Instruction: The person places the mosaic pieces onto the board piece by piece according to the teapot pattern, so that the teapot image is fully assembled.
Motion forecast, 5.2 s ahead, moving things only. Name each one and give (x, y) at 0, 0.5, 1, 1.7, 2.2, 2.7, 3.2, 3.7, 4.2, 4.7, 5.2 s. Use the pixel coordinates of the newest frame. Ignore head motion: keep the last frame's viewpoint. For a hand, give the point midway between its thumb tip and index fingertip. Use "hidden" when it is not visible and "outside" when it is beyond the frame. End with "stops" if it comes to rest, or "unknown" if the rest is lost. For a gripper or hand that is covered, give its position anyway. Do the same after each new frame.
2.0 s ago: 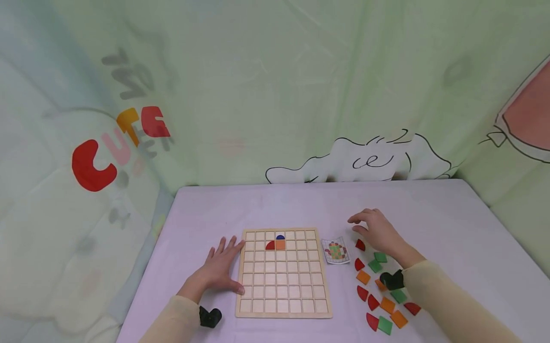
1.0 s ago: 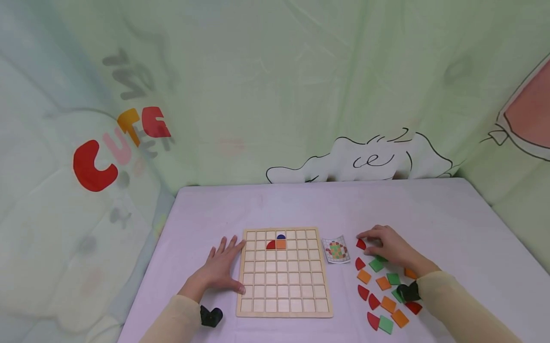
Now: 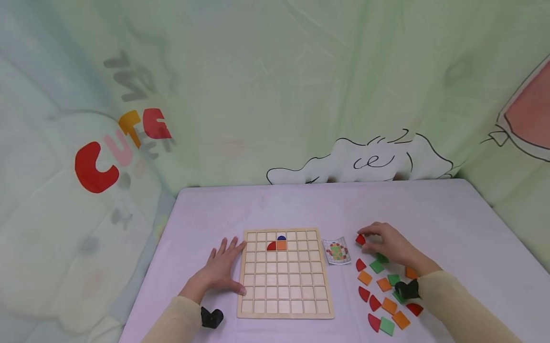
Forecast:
red quarter-circle tile: (361, 239) (349, 233) (330, 231) (299, 240) (294, 243) stops
right hand: (371, 240) (360, 232) (342, 232) (311, 241) (305, 245) (304, 246) (304, 246) (306, 246) (307, 245) (314, 240) (341, 233)

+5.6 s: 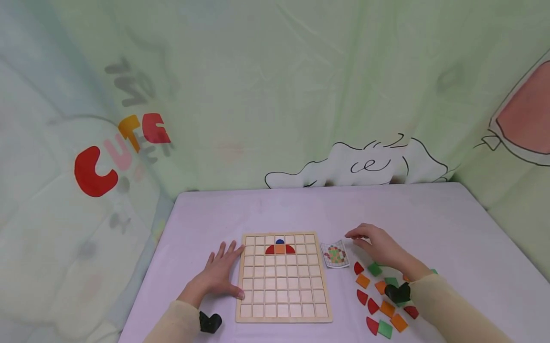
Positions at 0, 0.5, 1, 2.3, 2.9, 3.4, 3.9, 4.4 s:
green square tile: (380, 260) (380, 260) (379, 260) (353, 250) (310, 250) (285, 255) (273, 259) (270, 260)
right hand: (361, 241) (387, 253) (393, 261) (367, 250) (325, 249) (300, 255) (286, 259) (284, 261)

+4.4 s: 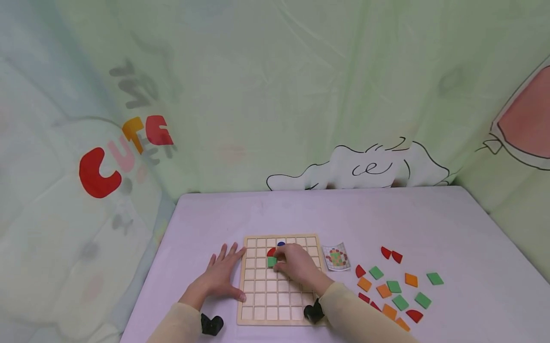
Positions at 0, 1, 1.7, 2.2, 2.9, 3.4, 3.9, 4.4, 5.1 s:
green square tile: (376, 272) (376, 272) (376, 272) (376, 272) (376, 272) (376, 272) (376, 273) (375, 272) (354, 263)
right hand: (286, 264) (287, 263) (298, 250) (346, 242) (391, 255) (389, 267) (388, 271) (388, 270) (368, 262)

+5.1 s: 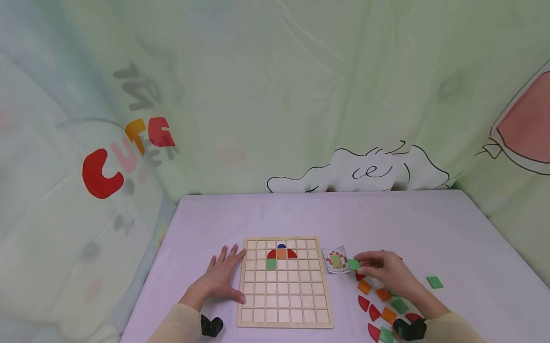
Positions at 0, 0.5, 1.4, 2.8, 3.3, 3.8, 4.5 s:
green square tile: (354, 265) (319, 262) (284, 264) stops
right hand: (368, 265) (334, 262) (298, 264) (295, 264) (296, 263) (301, 260) (374, 252)

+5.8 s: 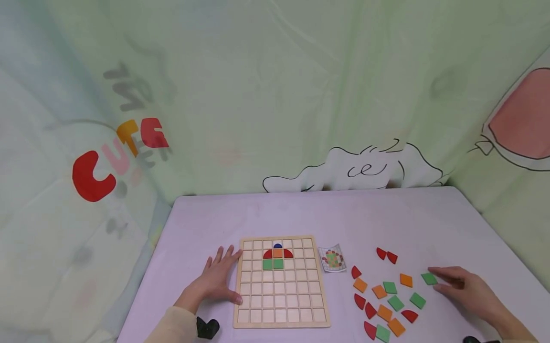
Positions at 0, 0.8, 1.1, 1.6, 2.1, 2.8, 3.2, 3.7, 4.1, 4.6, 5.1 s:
green square tile: (429, 278) (429, 275) (420, 270) (373, 255) (332, 253) (298, 262) (294, 263) (290, 264) stops
right hand: (443, 276) (442, 275) (435, 270) (387, 256) (346, 253) (314, 262) (308, 264) (304, 266) (304, 265) stops

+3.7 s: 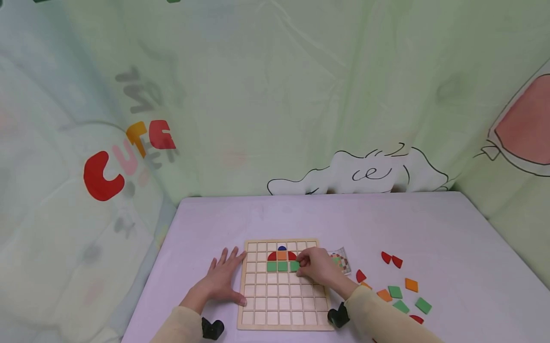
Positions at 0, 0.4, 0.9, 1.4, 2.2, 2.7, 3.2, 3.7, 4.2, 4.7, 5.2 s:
green square tile: (395, 292) (395, 292) (395, 292) (395, 292) (395, 292) (395, 292) (395, 292) (394, 290) (395, 289) (395, 286) (377, 278)
right hand: (309, 268) (309, 267) (308, 266) (310, 263) (372, 259) (408, 275) (410, 289) (409, 290) (409, 290) (409, 287) (393, 279)

